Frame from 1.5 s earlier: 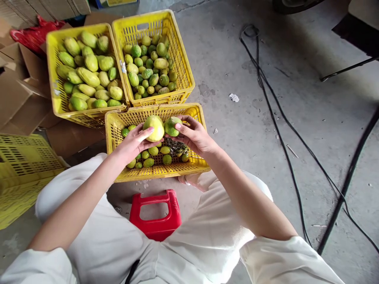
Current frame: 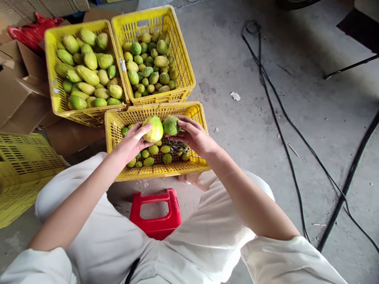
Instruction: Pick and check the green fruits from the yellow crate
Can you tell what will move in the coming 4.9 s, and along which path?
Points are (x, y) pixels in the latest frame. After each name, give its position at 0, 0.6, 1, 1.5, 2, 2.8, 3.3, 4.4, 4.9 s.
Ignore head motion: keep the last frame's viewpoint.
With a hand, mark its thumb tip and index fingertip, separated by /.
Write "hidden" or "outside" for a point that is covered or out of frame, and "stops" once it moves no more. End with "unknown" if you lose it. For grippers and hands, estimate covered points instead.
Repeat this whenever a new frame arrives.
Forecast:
left hand: (155, 124)/(152, 124) (149, 119)/(149, 119) (147, 117)/(149, 121) (157, 130)/(157, 123) (157, 129)/(149, 126) (153, 123)/(152, 120) (153, 126)/(149, 125) (155, 130)/(147, 125) (154, 126)/(146, 125)
right hand: (172, 121)/(170, 119) (172, 121)/(169, 119) (170, 121)/(169, 123) (172, 123)/(176, 121) (173, 122)/(173, 117) (171, 126)/(174, 118) (171, 126)/(172, 120) (169, 128)/(172, 120) (173, 123)/(175, 124)

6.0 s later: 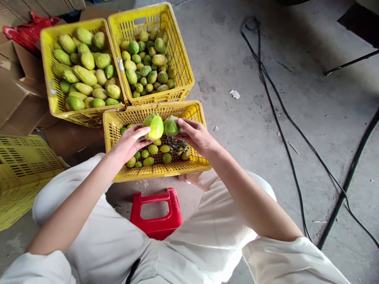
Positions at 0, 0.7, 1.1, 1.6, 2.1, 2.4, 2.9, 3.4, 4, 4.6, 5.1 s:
left hand: (152, 127)/(146, 126) (160, 133)/(151, 128) (156, 125)/(152, 126) (151, 121)/(148, 124) (154, 128)/(148, 126) (150, 128)/(145, 129) (159, 132)/(153, 130) (156, 130)/(149, 130) (153, 130)/(152, 124) stops
right hand: (175, 118)/(169, 123) (173, 120)/(168, 127) (169, 128)/(174, 123) (171, 123)/(170, 121) (167, 131)/(167, 123) (170, 126)/(171, 123) (170, 124)/(167, 124) (169, 125)/(167, 120) stops

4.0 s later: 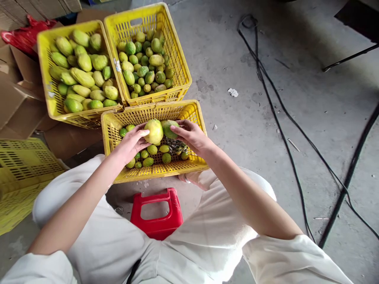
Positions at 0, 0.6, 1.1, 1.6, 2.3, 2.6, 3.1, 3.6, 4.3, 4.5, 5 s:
left hand: (150, 130)/(149, 125) (152, 129)/(147, 127) (151, 128)/(148, 126) (150, 126)/(146, 127) (145, 124)/(144, 121) (150, 128)/(148, 122) (153, 132)/(141, 126) (153, 130)/(146, 128) (153, 130)/(143, 128) (154, 131)/(142, 128) (151, 128)/(143, 124)
right hand: (166, 127)/(173, 126) (167, 125)/(169, 123) (167, 128)/(169, 121) (172, 116)/(175, 123) (168, 125)/(169, 124) (169, 125)/(171, 123) (166, 129)/(169, 125) (166, 129)/(169, 125) (168, 129)/(168, 126) (168, 129)/(168, 127) (171, 123)/(171, 120)

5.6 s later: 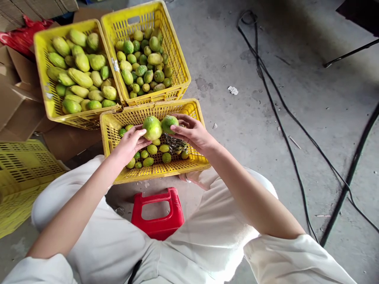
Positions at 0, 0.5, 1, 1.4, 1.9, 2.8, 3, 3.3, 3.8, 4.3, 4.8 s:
left hand: (148, 129)/(145, 127) (151, 129)/(146, 127) (153, 131)/(149, 130) (161, 138)/(152, 131) (152, 126)/(150, 130) (149, 126)/(143, 129) (152, 131)/(142, 129) (150, 131)/(143, 128) (149, 129)/(144, 129) (153, 129)/(145, 128) (149, 124)/(142, 126)
right hand: (167, 128)/(169, 118) (167, 129)/(164, 123) (168, 128)/(164, 123) (167, 127)/(164, 122) (166, 129)/(163, 125) (168, 126)/(171, 121) (167, 125)/(169, 121) (167, 126)/(168, 122) (170, 121)/(170, 118) (168, 124)/(167, 120) (166, 130)/(168, 121)

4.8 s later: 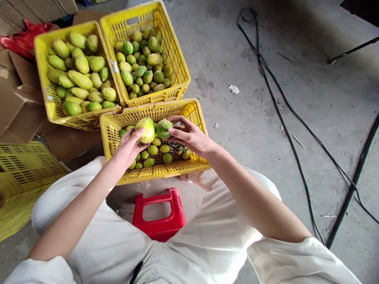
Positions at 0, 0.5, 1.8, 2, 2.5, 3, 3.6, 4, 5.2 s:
large yellow-green fruit: (145, 130) (149, 129) (153, 135) (152, 135) (153, 134) (155, 135) (154, 135) (154, 139) (150, 135)
small dark green fruit: (164, 129) (168, 126) (170, 131) (169, 130) (169, 130) (171, 131) (171, 131) (170, 133) (174, 129)
left hand: (148, 126)/(141, 127) (148, 126)/(142, 128) (157, 134)/(147, 133) (156, 136)/(146, 132) (153, 132)/(148, 132) (151, 133)/(151, 131) (148, 132)/(145, 132) (157, 136)/(147, 135) (147, 132)/(147, 128)
right hand: (164, 131)/(167, 122) (166, 131)/(170, 119) (166, 126)/(170, 125) (167, 124)/(170, 123) (162, 128)/(165, 124) (161, 130)/(165, 126) (165, 126)/(172, 127) (160, 132)/(167, 130) (167, 124)/(169, 121)

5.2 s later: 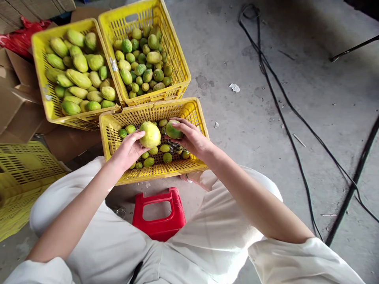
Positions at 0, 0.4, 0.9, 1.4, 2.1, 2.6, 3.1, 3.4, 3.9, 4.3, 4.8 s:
large yellow-green fruit: (150, 135) (151, 135) (150, 138) (151, 134) (148, 134) (148, 132) (143, 128) (141, 125) (146, 128) stops
small dark green fruit: (174, 129) (171, 130) (170, 132) (170, 131) (168, 133) (170, 130) (168, 129) (168, 129) (167, 130) (169, 128) (171, 127)
left hand: (146, 132)/(146, 127) (150, 135)/(151, 126) (153, 138)/(147, 129) (146, 133)/(144, 130) (147, 129)/(146, 127) (144, 127)/(142, 126) (137, 123)/(137, 123) (133, 122)/(134, 120) (137, 126)/(137, 124) (141, 128)/(142, 121) (138, 127)/(137, 123)
right hand: (167, 124)/(169, 121) (166, 120)/(169, 125) (165, 121)/(167, 126) (163, 124)/(165, 126) (160, 129)/(162, 126) (167, 120)/(167, 122) (167, 123)/(166, 121) (168, 119)/(168, 125) (168, 120)/(168, 123) (170, 118)/(168, 121) (172, 117)/(173, 120)

